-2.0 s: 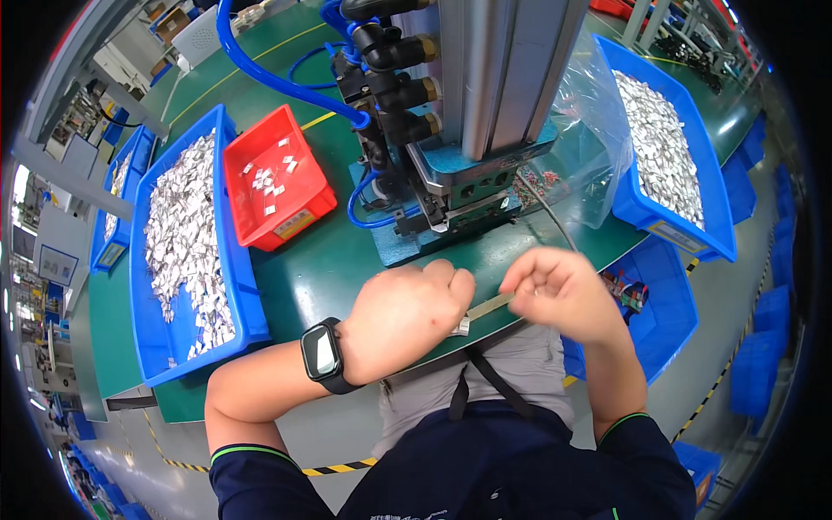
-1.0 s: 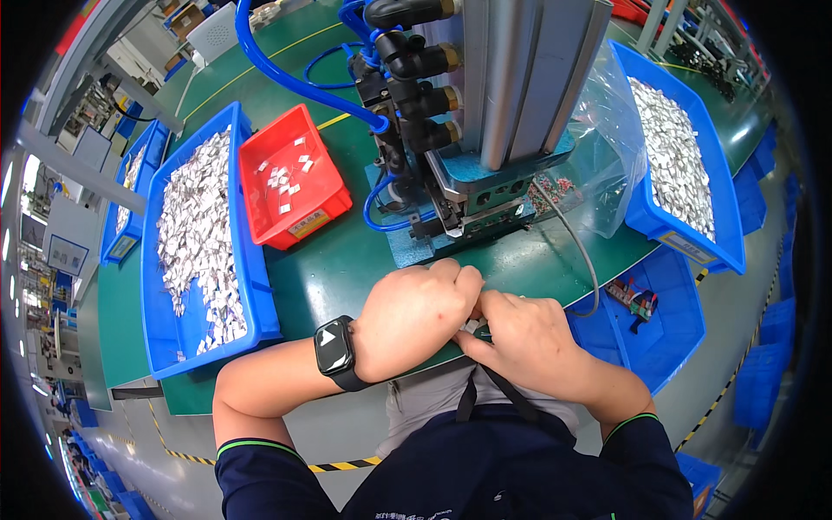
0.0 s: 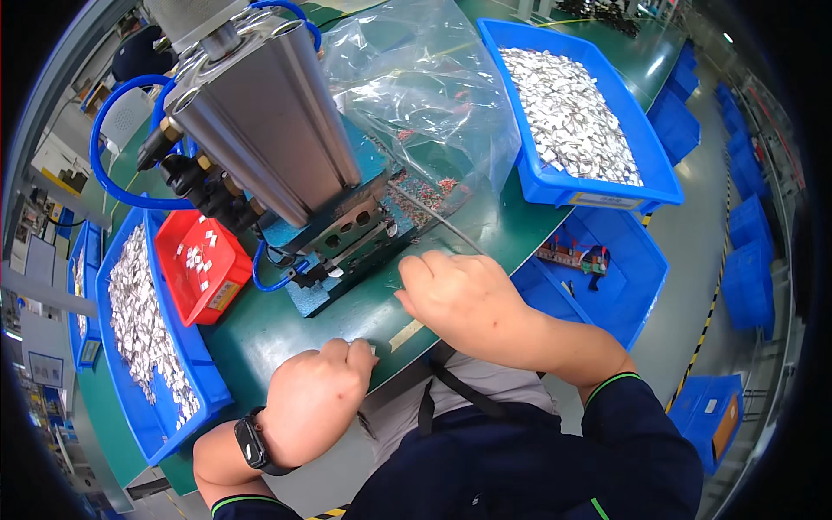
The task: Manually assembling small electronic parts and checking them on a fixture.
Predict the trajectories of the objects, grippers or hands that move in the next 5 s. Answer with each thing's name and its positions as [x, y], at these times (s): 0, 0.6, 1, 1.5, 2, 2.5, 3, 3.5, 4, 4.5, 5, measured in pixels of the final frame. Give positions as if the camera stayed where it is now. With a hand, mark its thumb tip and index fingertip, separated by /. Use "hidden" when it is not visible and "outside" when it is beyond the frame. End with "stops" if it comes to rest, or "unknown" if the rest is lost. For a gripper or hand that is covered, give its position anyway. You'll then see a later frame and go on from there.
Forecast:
bunch of small white wired components: hidden hidden hidden [366, 347] [320, 315] [360, 337] [352, 329] stops
small white wired component: hidden hidden hidden [395, 287] [419, 269] [389, 308] [379, 306] [383, 262] [386, 265] [389, 269] [396, 279]
small white wired component: hidden hidden hidden hidden [347, 305] [374, 299] hidden hidden hidden [379, 288] [378, 287]
left hand: [372, 370]/[352, 366] [365, 364]/[348, 360] [363, 355]/[346, 353] [363, 350]/[355, 342] [351, 316]/[341, 312] [368, 297]/[376, 296] [364, 297]/[368, 304] [367, 292]/[378, 298] stops
right hand: [433, 297]/[430, 287] [423, 289]/[423, 282] [420, 288]/[420, 283] [389, 300]/[394, 279] [407, 282]/[416, 266] [398, 298]/[397, 298] [386, 302]/[388, 309] [393, 254]/[398, 262] unknown

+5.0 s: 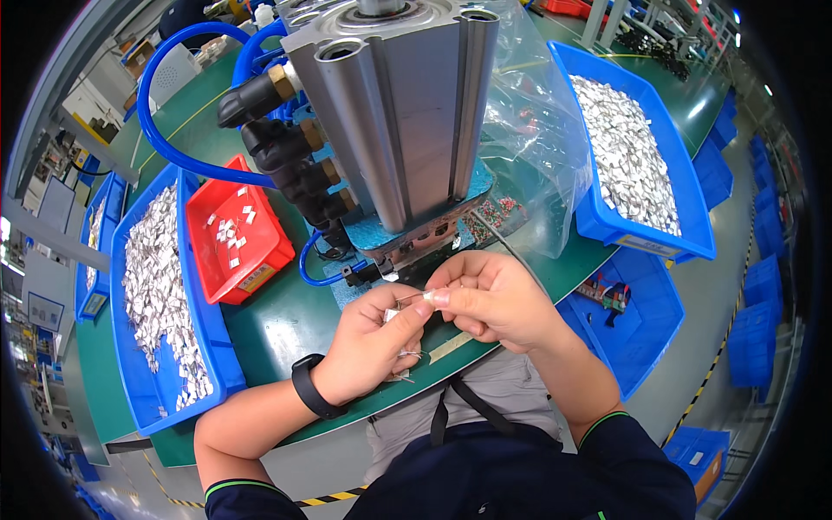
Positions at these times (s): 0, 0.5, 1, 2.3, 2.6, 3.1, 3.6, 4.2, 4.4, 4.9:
bunch of small white wired components: [395, 331] [393, 329] [391, 326] [389, 325] [388, 327] [385, 329] [370, 337] [384, 330] stops
small white wired component: [451, 292] [456, 304] [461, 315] hidden hidden [486, 327] hidden hidden hidden hidden
small white wired component: [430, 296] [434, 308] [425, 316] [428, 276] [429, 275] [463, 315] hidden hidden hidden hidden
small white wired component: hidden hidden hidden [401, 373] [400, 374] [397, 375] [388, 375] [448, 301] [443, 287] [439, 271]
left hand: [421, 304]/[428, 307] [419, 302]/[425, 304] [413, 298]/[422, 303] [410, 290]/[422, 303] unknown
right hand: [444, 293]/[441, 293] [440, 300]/[440, 305] [434, 323]/[440, 318] [441, 267]/[446, 280] [443, 265]/[443, 270] [459, 300]/[455, 302] [396, 384]/[394, 372] [458, 298]/[461, 305] [453, 282]/[457, 290] [448, 261]/[456, 271]

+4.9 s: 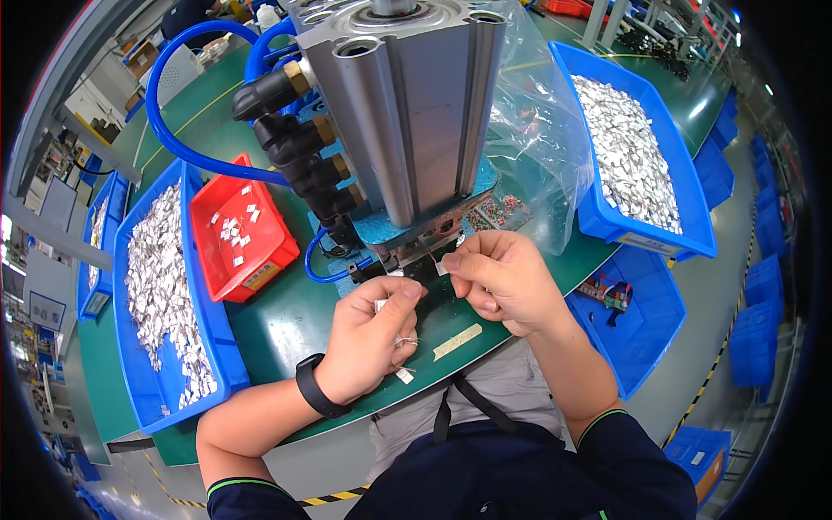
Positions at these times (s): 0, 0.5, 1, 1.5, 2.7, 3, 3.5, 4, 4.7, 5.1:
small white wired component: [442, 268] [441, 267] [453, 308] hidden hidden hidden hidden hidden hidden hidden
small white wired component: [404, 376] [404, 375] [403, 375] [404, 376] [427, 315] [435, 295] [430, 274] [428, 274] hidden hidden
left hand: [411, 289]/[424, 295] [410, 289]/[423, 294] [412, 290]/[425, 288] [403, 279]/[417, 284] [417, 298]/[426, 295] [414, 291]/[425, 290] [414, 292]/[425, 290] [414, 293]/[425, 292] [440, 322]/[434, 288] [446, 335]/[434, 278]
right hand: [451, 258]/[459, 269] [452, 256]/[456, 264] [450, 289]/[453, 290] [420, 388]/[409, 367] [436, 313]/[439, 320] [443, 291]/[440, 301] [443, 264]/[443, 277] [444, 266]/[441, 274] [448, 288]/[448, 288] [415, 337]/[414, 321]

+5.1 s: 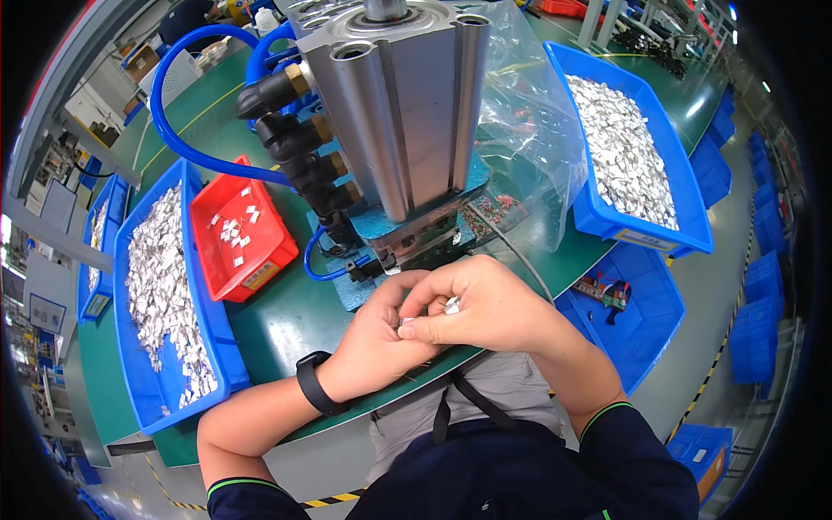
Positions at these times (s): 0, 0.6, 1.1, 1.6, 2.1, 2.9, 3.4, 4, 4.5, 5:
small white wired component: [407, 322] [434, 287] [429, 304] [441, 330] [437, 285] [428, 272] [427, 273] [428, 272] [428, 307] [467, 313]
left hand: [444, 332]/[432, 276] [425, 305]/[427, 294] [416, 296]/[428, 290] [425, 309]/[433, 308] [413, 294]/[423, 278] [414, 294]/[423, 282] [413, 291]/[423, 282] [414, 293]/[423, 283] stops
right hand: [413, 333]/[412, 318] [446, 293]/[445, 303] [440, 297]/[439, 301] [447, 326]/[446, 331] [450, 281]/[446, 291] [440, 266]/[444, 276] [440, 265]/[446, 282] [438, 266]/[446, 277] [437, 300]/[441, 308] [477, 309]/[479, 313]

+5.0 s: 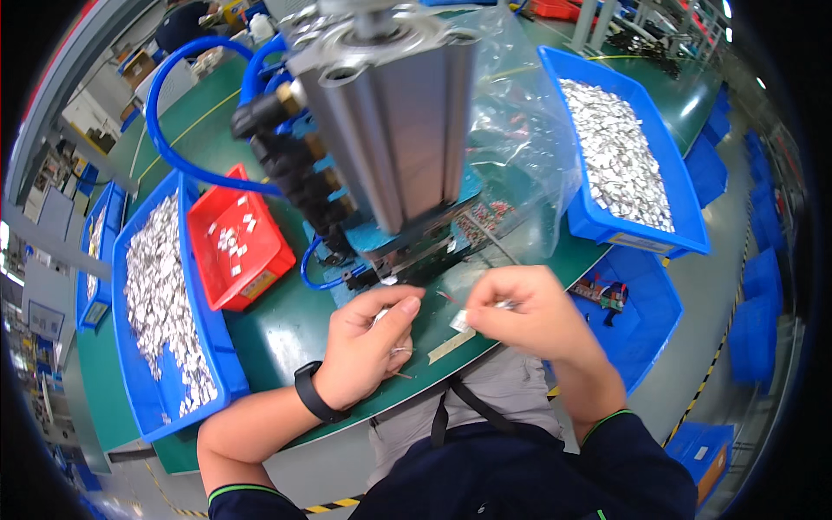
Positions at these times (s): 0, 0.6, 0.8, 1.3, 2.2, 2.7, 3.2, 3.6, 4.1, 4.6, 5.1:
bunch of small white wired components: [387, 328] [382, 332] [382, 334] [383, 338] [387, 329] [387, 336] [392, 343] [389, 333] [390, 349] [391, 336] [392, 328]
small white wired component: hidden hidden hidden hidden hidden hidden hidden [392, 345] [401, 336] [414, 297] [423, 307]
right hand: [470, 316]/[472, 319] [616, 407]/[610, 386] outside outside [588, 499]/outside outside [414, 356]/[418, 323] [402, 355]/[410, 333] [431, 337]/[434, 328] [452, 301]/[444, 288] [449, 306]/[444, 303]

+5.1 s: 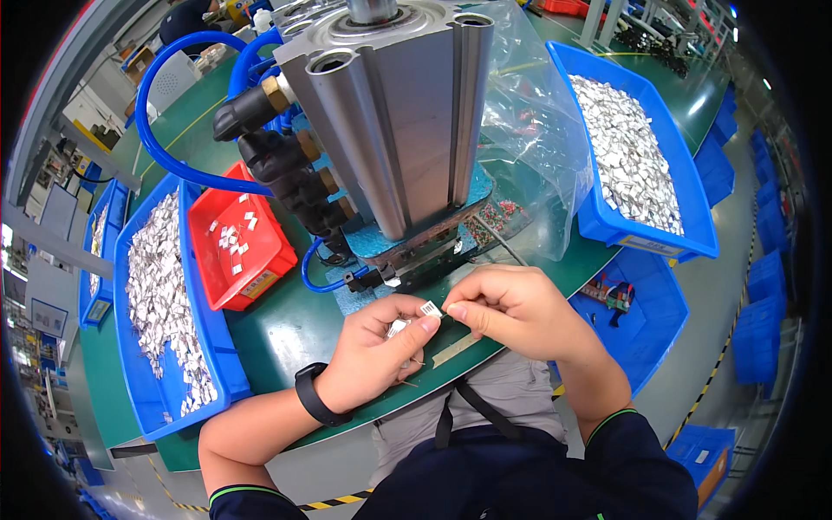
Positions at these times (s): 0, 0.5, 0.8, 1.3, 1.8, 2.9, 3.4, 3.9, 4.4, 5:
bunch of small white wired components: [398, 330] [410, 341] [402, 354] [395, 333] [393, 333] [393, 334] [393, 334] [395, 348] stops
small white wired component: [430, 309] [446, 329] [435, 302] [435, 302] [429, 292] [429, 282] [430, 302] hidden hidden hidden
small white wired component: hidden hidden hidden hidden hidden hidden hidden hidden [410, 324] [423, 307]
left hand: [429, 321]/[433, 320] [445, 331]/[448, 332] [422, 310]/[437, 309] [423, 315]/[424, 319] [416, 307]/[421, 315] [417, 306]/[420, 312] [417, 308]/[421, 309] [403, 296]/[418, 303] [401, 292]/[420, 299] [407, 302]/[416, 304]
right hand: [458, 309]/[452, 306] [471, 320]/[467, 307] [463, 310]/[465, 303] [443, 301]/[441, 305] [441, 281]/[444, 297] [440, 272]/[447, 287] [443, 300]/[439, 302] [450, 294]/[446, 294] [424, 319]/[419, 320] [432, 307]/[430, 311]

